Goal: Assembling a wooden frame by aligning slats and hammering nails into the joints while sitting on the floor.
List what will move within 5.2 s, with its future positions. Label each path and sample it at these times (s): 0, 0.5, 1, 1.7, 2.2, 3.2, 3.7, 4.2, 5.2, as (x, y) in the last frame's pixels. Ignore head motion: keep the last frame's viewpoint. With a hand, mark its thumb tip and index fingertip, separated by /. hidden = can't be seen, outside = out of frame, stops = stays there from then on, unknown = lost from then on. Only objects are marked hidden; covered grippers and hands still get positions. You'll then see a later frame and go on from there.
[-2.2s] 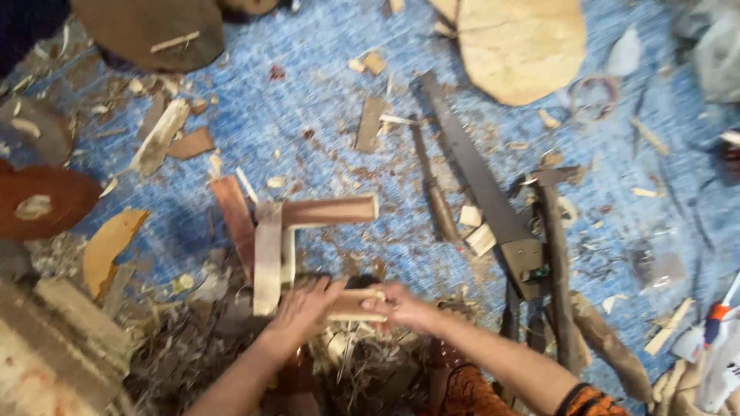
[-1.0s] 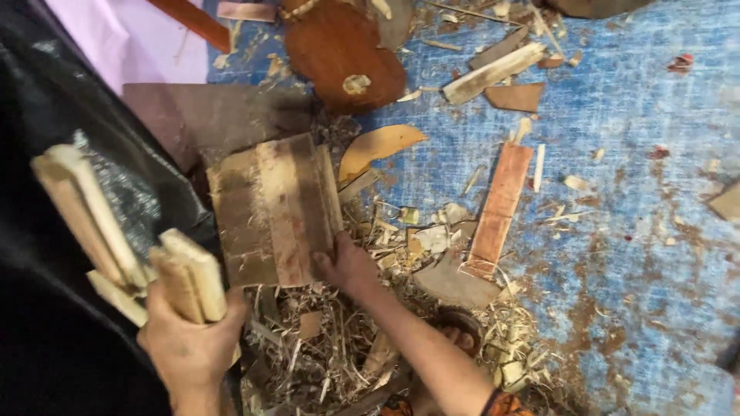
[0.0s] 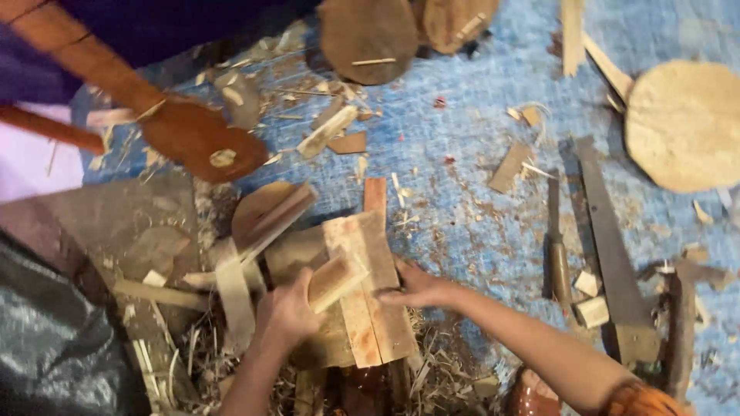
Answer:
wooden frame with reddish-brown slats: (254, 277) (245, 259) (278, 251) (449, 244) (460, 255) (439, 244) (426, 237) (429, 242) (432, 243)
pale wooden slat frame: (257, 283) (249, 261) (283, 249) (452, 255) (467, 259) (445, 251) (433, 243) (438, 250) (441, 247)
low wooden plank stool: (341, 295) (344, 287) (437, 286) (457, 283) stops
hand saw: (616, 266) (616, 266) (616, 266) (616, 266) (616, 266) (625, 309) (661, 355) (565, 368) (634, 308)
hammer with wooden handle: (682, 329) (682, 329) (682, 329) (700, 384) (700, 380) outside stops
left hand: (314, 314)/(309, 278) (313, 293)/(306, 271) (357, 293)/(349, 269) (519, 311)/(487, 279) (536, 292)/(523, 255) (531, 302)/(499, 276) (531, 292)/(494, 266) (522, 280)/(502, 268) (527, 277)/(509, 271)
right hand: (377, 293)/(392, 247) (378, 267)/(384, 257) (493, 266)/(480, 248) outside outside (599, 400)/(622, 385) outside outside (541, 315)/(555, 282)

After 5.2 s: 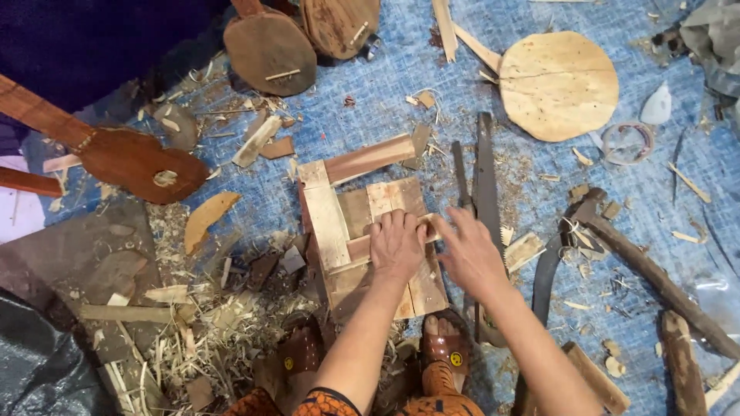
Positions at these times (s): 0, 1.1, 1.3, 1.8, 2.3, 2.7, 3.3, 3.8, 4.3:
hand saw: (489, 214) (489, 214) (489, 214) (489, 214) (489, 214) (489, 214) (489, 214) (496, 245) (509, 269)
left hand: (424, 227)/(410, 226) (326, 269)/(317, 232) (329, 274)/(325, 238) (331, 275)/(313, 258) (345, 275)/(335, 273) (334, 278)/(314, 263) (425, 242)/(413, 216) stops
right hand: (442, 256)/(440, 222) (427, 236)/(410, 214) (429, 233)/(409, 214) (427, 231)/(410, 215) (427, 232)/(436, 197) (420, 236)/(430, 202) (459, 243)/(465, 217) (477, 347)/(486, 321) (515, 378)/(526, 358)

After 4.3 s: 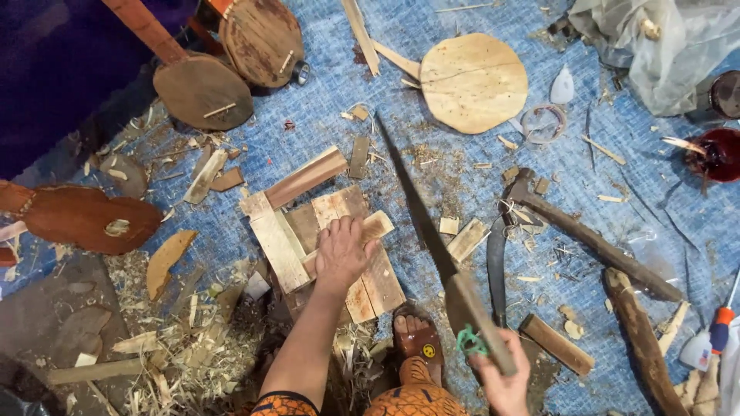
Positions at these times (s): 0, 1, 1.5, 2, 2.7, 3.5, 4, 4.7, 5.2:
wooden frame with reddish-brown slats: (281, 239) (273, 236) (276, 233) (280, 235) (280, 245) (158, 279) (172, 328) stops
hand saw: (441, 254) (399, 256) (411, 265) (416, 275) (429, 297) (417, 278) (422, 274) (420, 276) (423, 284)
left hand: (375, 239)/(357, 221) (376, 233)/(354, 225) (379, 234)/(354, 225) (377, 232)/(356, 225) (376, 232)/(357, 226) (229, 238)/(211, 218) (380, 222)/(363, 203) (376, 220)/(359, 199) (366, 223)/(361, 222)
right hand: (474, 357)/(482, 335) (435, 345)/(436, 332) (439, 357)/(440, 340) (444, 360)/(441, 346) (453, 374)/(450, 357) (446, 352)/(448, 350) (453, 362)/(454, 352) (445, 344)/(444, 335) (460, 369)/(460, 360)

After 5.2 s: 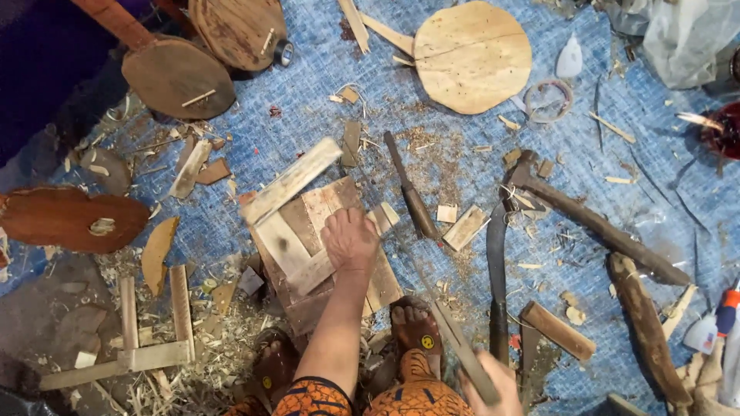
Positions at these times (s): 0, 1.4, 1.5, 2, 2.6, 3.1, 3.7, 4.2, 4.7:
pale wooden slat frame: (289, 239) (287, 235) (289, 245) (285, 234) (287, 226) (289, 218) stops
hand saw: (427, 289) (435, 286) (417, 266) (443, 257) (420, 272) (430, 274) (403, 238) (398, 234) (415, 267)
left hand: (362, 219)/(357, 218) (371, 213)/(336, 191) (376, 217)/(350, 195) (383, 228)/(360, 206) (371, 214)/(355, 215) (374, 215)/(361, 213) stops
right hand: (464, 371)/(463, 362) (463, 404)/(464, 393) (448, 347)/(450, 340) (475, 348)/(479, 334) (457, 359)/(456, 352) (467, 370)/(471, 352) (430, 316)/(433, 306) (428, 317)/(428, 311) (451, 361)/(448, 352)

